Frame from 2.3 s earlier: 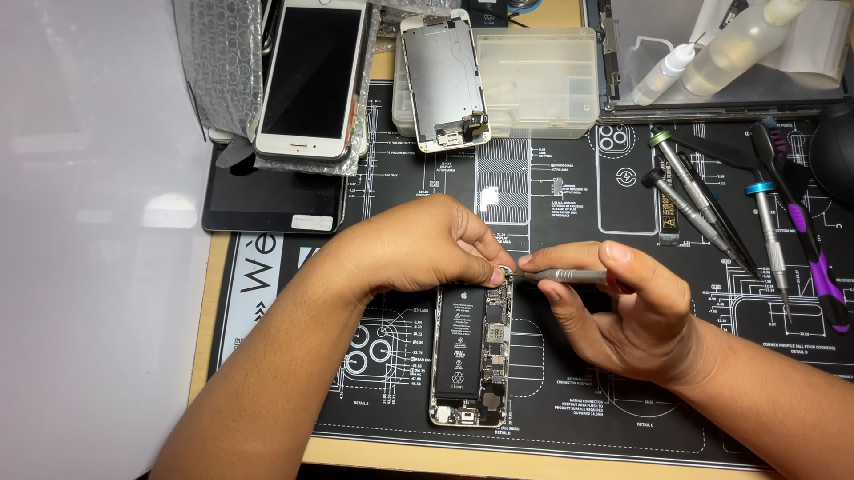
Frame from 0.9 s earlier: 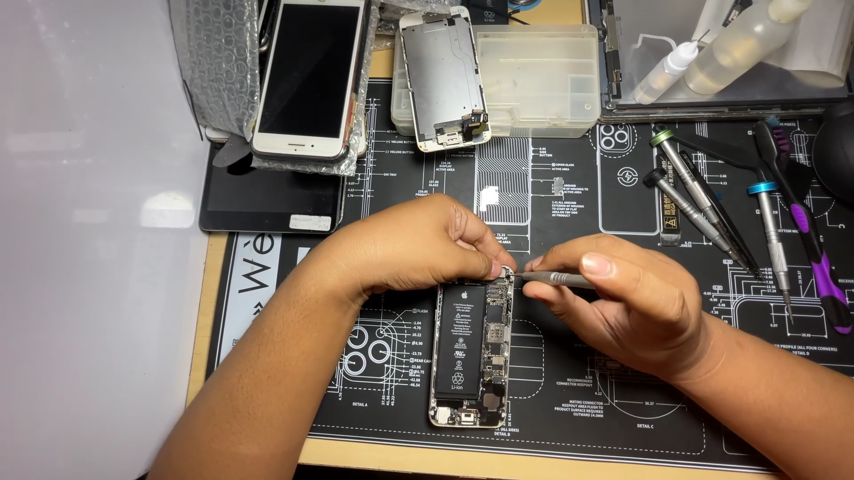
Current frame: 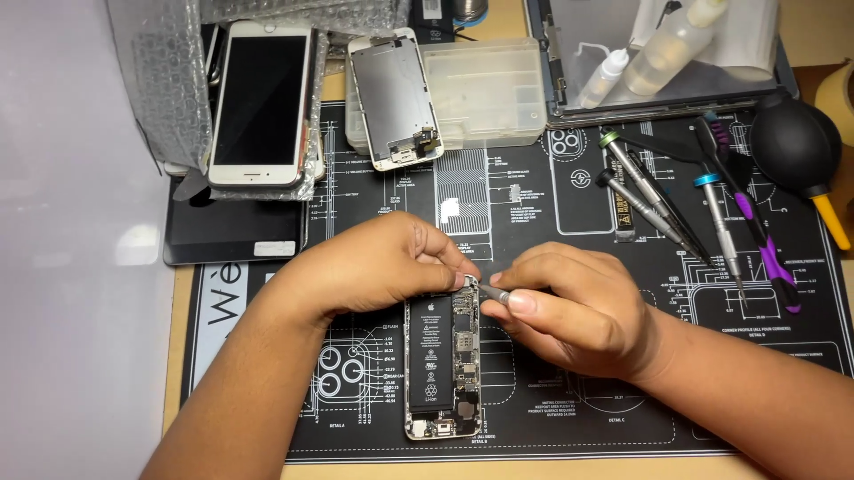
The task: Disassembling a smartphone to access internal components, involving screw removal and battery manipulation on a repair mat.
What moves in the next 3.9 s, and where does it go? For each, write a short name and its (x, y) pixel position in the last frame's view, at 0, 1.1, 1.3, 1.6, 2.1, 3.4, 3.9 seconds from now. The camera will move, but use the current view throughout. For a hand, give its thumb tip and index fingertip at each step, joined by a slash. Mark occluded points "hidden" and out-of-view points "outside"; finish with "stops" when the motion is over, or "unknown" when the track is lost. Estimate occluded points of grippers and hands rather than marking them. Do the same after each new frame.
red-capped screwdriver: (502, 296) (503, 291) (506, 293) (508, 291) (502, 292) (545, 195) (548, 196)
right hand: (491, 309)/(518, 296) (494, 300)/(529, 284) (508, 300)/(528, 284) (506, 305)/(532, 277) (496, 299)/(523, 286) (531, 215)/(570, 131) (537, 213)/(573, 132)

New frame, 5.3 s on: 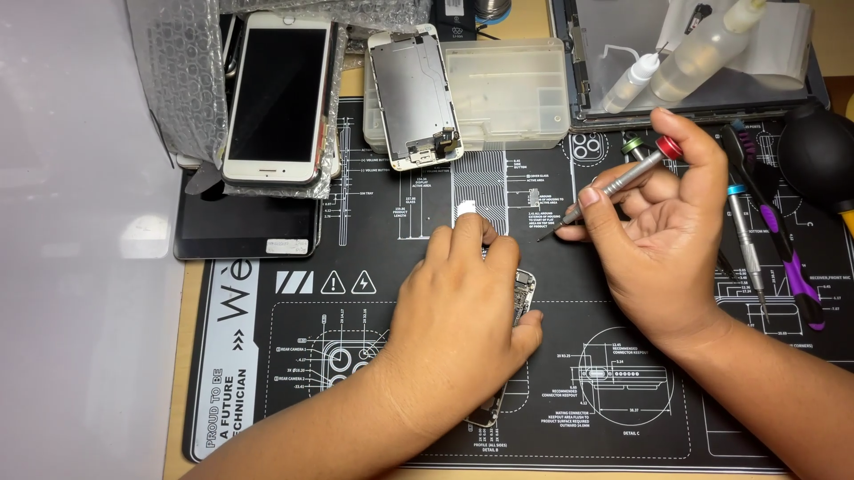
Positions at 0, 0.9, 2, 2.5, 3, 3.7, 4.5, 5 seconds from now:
opened smartphone chassis: (502, 333) (525, 286) (521, 285) (513, 293) (492, 316) (505, 300) (486, 319) (486, 321)
black phone battery: hidden hidden hidden (506, 282) (489, 282) (502, 286) (480, 318) (478, 313)
red-capped screwdriver: (614, 188) (595, 254) (580, 250) (569, 263) (570, 256) (577, 263) (587, 267) (592, 267)
left hand: (535, 320)/(502, 272) (537, 310)/(514, 256) (543, 316)/(486, 272) (529, 332)/(475, 273) (516, 285)/(468, 259) (530, 335)/(468, 261) (502, 277)/(483, 264) (484, 294)/(495, 271)
right hand: (587, 194)/(656, 122) (577, 271)/(629, 222) (571, 260)/(595, 217) (545, 265)/(586, 240) (551, 257)/(581, 227) (562, 267)/(596, 236) (574, 271)/(609, 237) (580, 272)/(614, 239)

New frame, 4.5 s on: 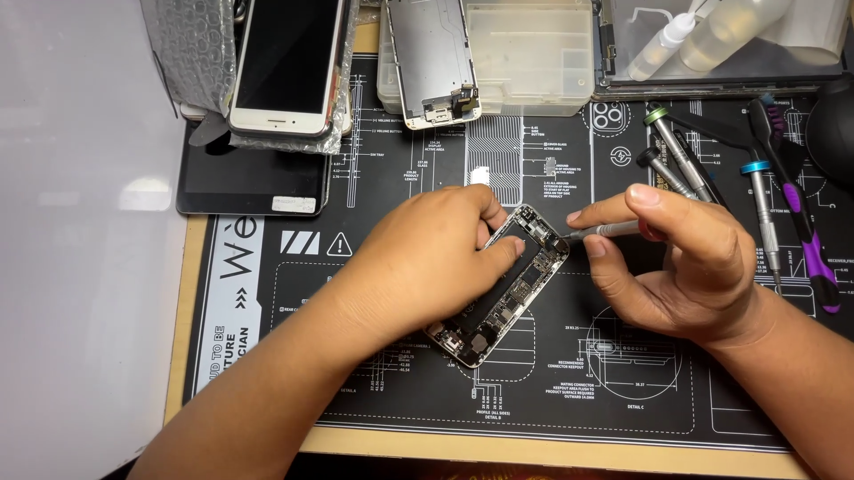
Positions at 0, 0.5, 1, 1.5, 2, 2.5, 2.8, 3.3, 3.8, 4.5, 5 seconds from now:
opened smartphone chassis: (498, 287) (499, 286) (491, 275) (527, 278) (503, 279) (540, 239) (531, 229) (528, 225) (531, 220) (532, 221) (518, 241)
black phone battery: (491, 285) (491, 278) (490, 266) (529, 262) (502, 269) (528, 252) (527, 244) (525, 240) (531, 237) (534, 238) (514, 257)
red-capped screwdriver: (611, 231) (621, 230) (670, 246) (674, 200) (638, 209) (634, 192) (632, 210) stops
left hand: (517, 244)/(497, 232) (499, 258)/(511, 238) (498, 236)/(529, 227) (515, 263)/(547, 227) (529, 254)/(527, 247) (506, 234)/(547, 175) (502, 226)/(539, 189) (504, 215)/(532, 184) (511, 214)/(543, 179) (520, 220)/(546, 183) (494, 255)/(498, 209)
right hand: (594, 238)/(637, 198) (599, 240)/(643, 201) (643, 255)/(749, 232) (644, 213)/(788, 149) (630, 234)/(640, 191) (634, 217)/(658, 195) (604, 255)/(589, 245) (587, 238)/(571, 234) (576, 236)/(573, 225) (579, 231)/(578, 229) (604, 214)/(598, 196)

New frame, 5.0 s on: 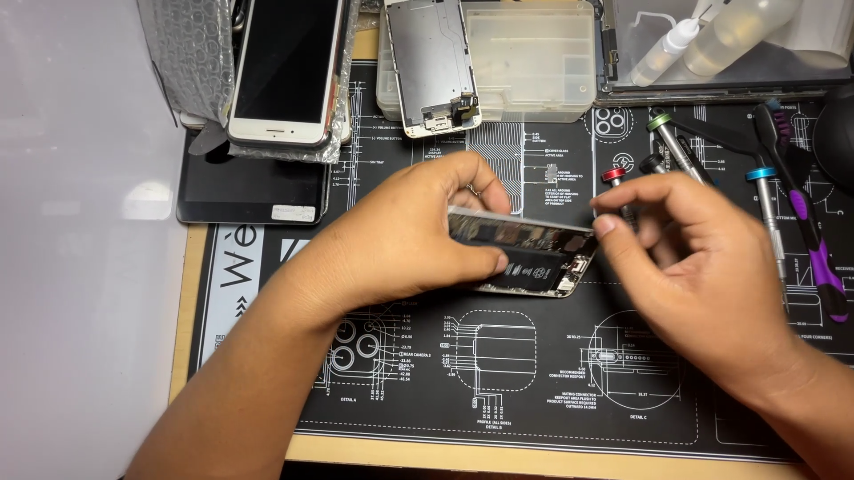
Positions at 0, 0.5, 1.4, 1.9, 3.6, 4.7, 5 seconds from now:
opened smartphone chassis: (518, 251) (488, 272) (483, 274) (497, 259) stops
black phone battery: (514, 267) (496, 282) (485, 284) (499, 266) stops
green-capped screwdriver: (683, 160) (683, 160) (683, 160) (707, 154) (710, 144) (740, 132) (743, 133)
thin dark metal pry tool: (718, 195) (718, 195) (718, 195) (748, 169) (781, 185) (807, 110) (807, 128)
left hand: (494, 265)/(498, 218) (476, 274)/(493, 264) (509, 267)/(484, 222) (518, 300)/(495, 211) (512, 298)/(485, 222) (514, 297)/(488, 215) (514, 296)/(490, 213)
right hand: (605, 222)/(599, 203) (704, 198)/(697, 204) (723, 227)/(735, 205) (758, 205)/(773, 199) (765, 155)/(780, 159) (710, 173)/(745, 190) (722, 179)/(748, 195)

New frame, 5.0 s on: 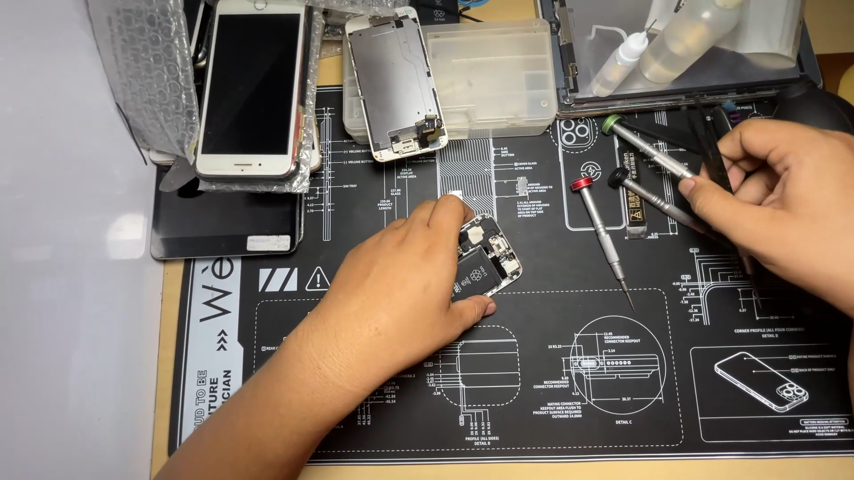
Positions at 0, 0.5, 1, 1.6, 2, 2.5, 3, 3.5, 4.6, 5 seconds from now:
opened smartphone chassis: (474, 271) (475, 270) (475, 272) (510, 272) (510, 281) (536, 294) (536, 294) (536, 294) (484, 280) (481, 279)
black phone battery: (471, 279) (476, 280) (477, 281) (505, 286) (505, 291) (495, 293) (483, 296) stops
green-capped screwdriver: (663, 160) (661, 165) (665, 158) (664, 179) (618, 216) (582, 270) (530, 177) (570, 234) (629, 154) (629, 154)
thin dark metal pry tool: (714, 157) (720, 154) (774, 149) (730, 161) (708, 192) (638, 221) (652, 206) (636, 262) (728, 123) (674, 267)
left hand: (491, 310)/(462, 230) (471, 267)/(459, 229) (471, 268)/(459, 228) (507, 316)/(509, 222) (532, 318)/(521, 221) (531, 249)/(526, 267) (495, 206)/(492, 193) (529, 228)/(549, 209) (485, 325)/(471, 249) (487, 323)/(480, 244)
right hand: (684, 182)/(709, 196) (695, 189)/(708, 181) (709, 173)/(769, 128) (695, 196)/(705, 151) (667, 242)/(680, 199) (621, 291)/(590, 223) (635, 245)/(606, 207) (597, 251)/(594, 231) (703, 134)/(679, 149) (613, 279)/(597, 233)

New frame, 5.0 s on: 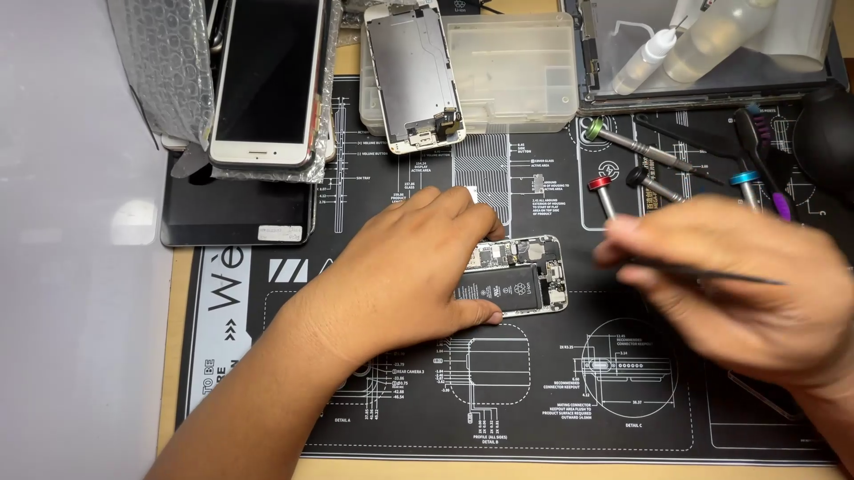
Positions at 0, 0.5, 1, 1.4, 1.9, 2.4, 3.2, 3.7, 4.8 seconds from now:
black phone battery: (491, 289) (489, 290) (499, 290) (496, 291) (496, 291) (496, 282) (486, 170) (506, 258) (482, 294)
thin dark metal pry tool: (694, 271) (589, 340) (548, 395) (538, 400) (515, 346) (532, 377) (703, 349) (622, 289) (543, 324)
left hand: (496, 321)/(491, 241) (492, 310)/(494, 241) (487, 314)/(469, 272) (482, 315)/(460, 273) (480, 318)/(460, 275) (483, 305)/(453, 278) (454, 162)/(459, 183) (480, 257)/(504, 245) (451, 337)/(455, 284)
right hand: (629, 282)/(615, 234) (564, 348)/(546, 330) (536, 399)/(542, 385) (538, 412)/(526, 390) (540, 404)/(513, 379) (549, 401)/(515, 369) (662, 313)/(632, 289) (563, 272)/(581, 212) (518, 317)/(523, 278)

